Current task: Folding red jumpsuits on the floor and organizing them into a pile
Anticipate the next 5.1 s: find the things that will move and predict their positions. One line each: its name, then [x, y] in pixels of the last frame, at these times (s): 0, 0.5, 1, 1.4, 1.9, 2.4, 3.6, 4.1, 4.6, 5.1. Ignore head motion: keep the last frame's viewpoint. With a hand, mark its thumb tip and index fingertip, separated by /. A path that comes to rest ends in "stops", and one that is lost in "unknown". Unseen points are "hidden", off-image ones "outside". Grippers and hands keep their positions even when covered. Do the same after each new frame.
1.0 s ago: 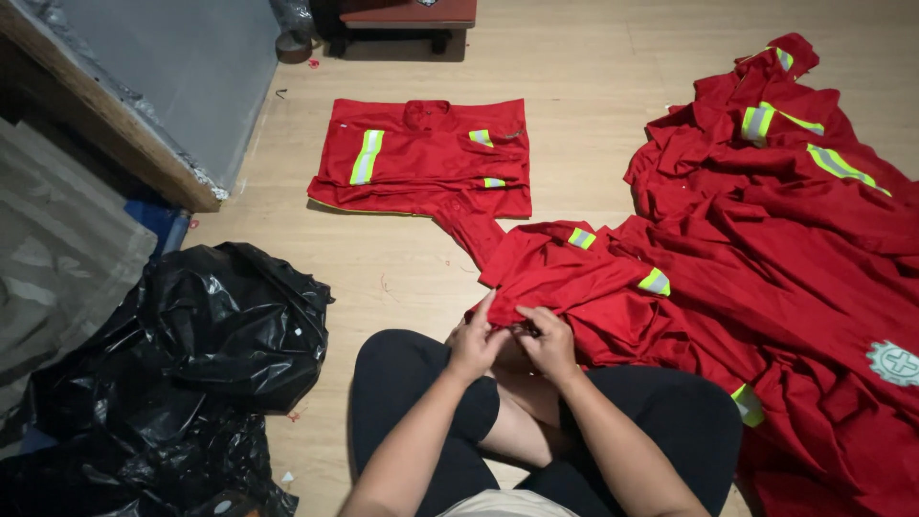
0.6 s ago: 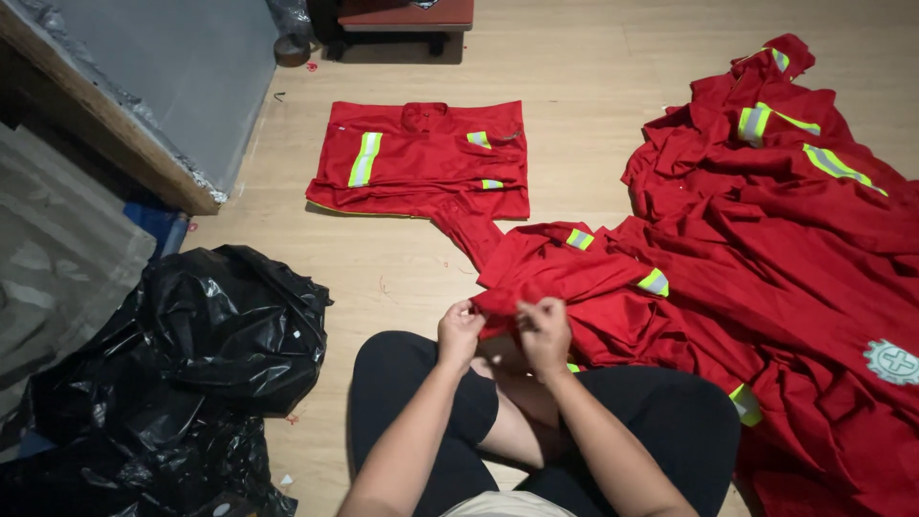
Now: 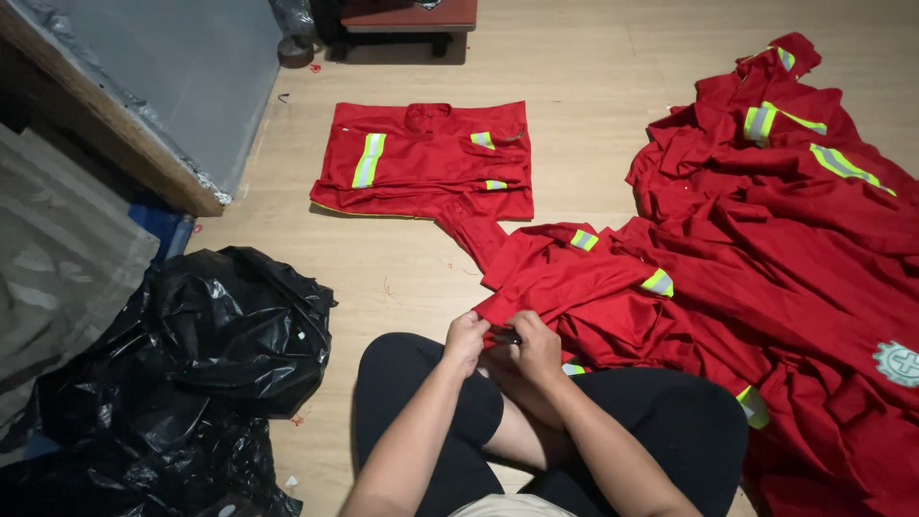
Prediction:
small black thread snips: [507, 336] [515, 331] [521, 328] [527, 327] [511, 335] [512, 336] [542, 323] [539, 327] stops
left hand: [497, 318]/[499, 311] [502, 321]/[499, 316] [500, 322]/[501, 318] [497, 325]/[499, 329] [500, 322]/[499, 329] [501, 324]/[499, 329] [501, 311]/[499, 313] [495, 303]/[477, 273] [474, 243]/[448, 223] [479, 322]/[485, 294]
right hand: [511, 340]/[505, 324] [509, 328]/[506, 318] [510, 325]/[507, 320] [507, 328]/[512, 329] [501, 336]/[505, 329] [508, 331]/[509, 328] [528, 317]/[533, 318] [525, 321]/[529, 324] stops

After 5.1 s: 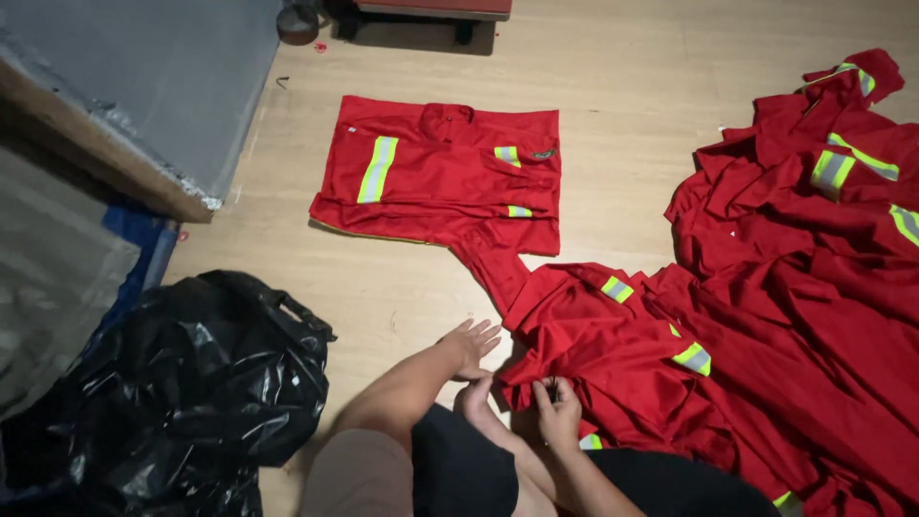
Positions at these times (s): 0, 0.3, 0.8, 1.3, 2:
red jumpsuit with reflective stripes: [623, 358] [625, 354] [622, 351] [623, 359] [598, 356]
left hand: [492, 376]/[500, 339] [496, 375]/[510, 352] [412, 375]/[389, 330] [314, 454]/[314, 464] [455, 376]/[441, 335]
right hand: [537, 382]/[542, 387] [539, 382]/[544, 386] [534, 383]/[539, 387] [528, 392]/[531, 389] [624, 347]/[632, 337]

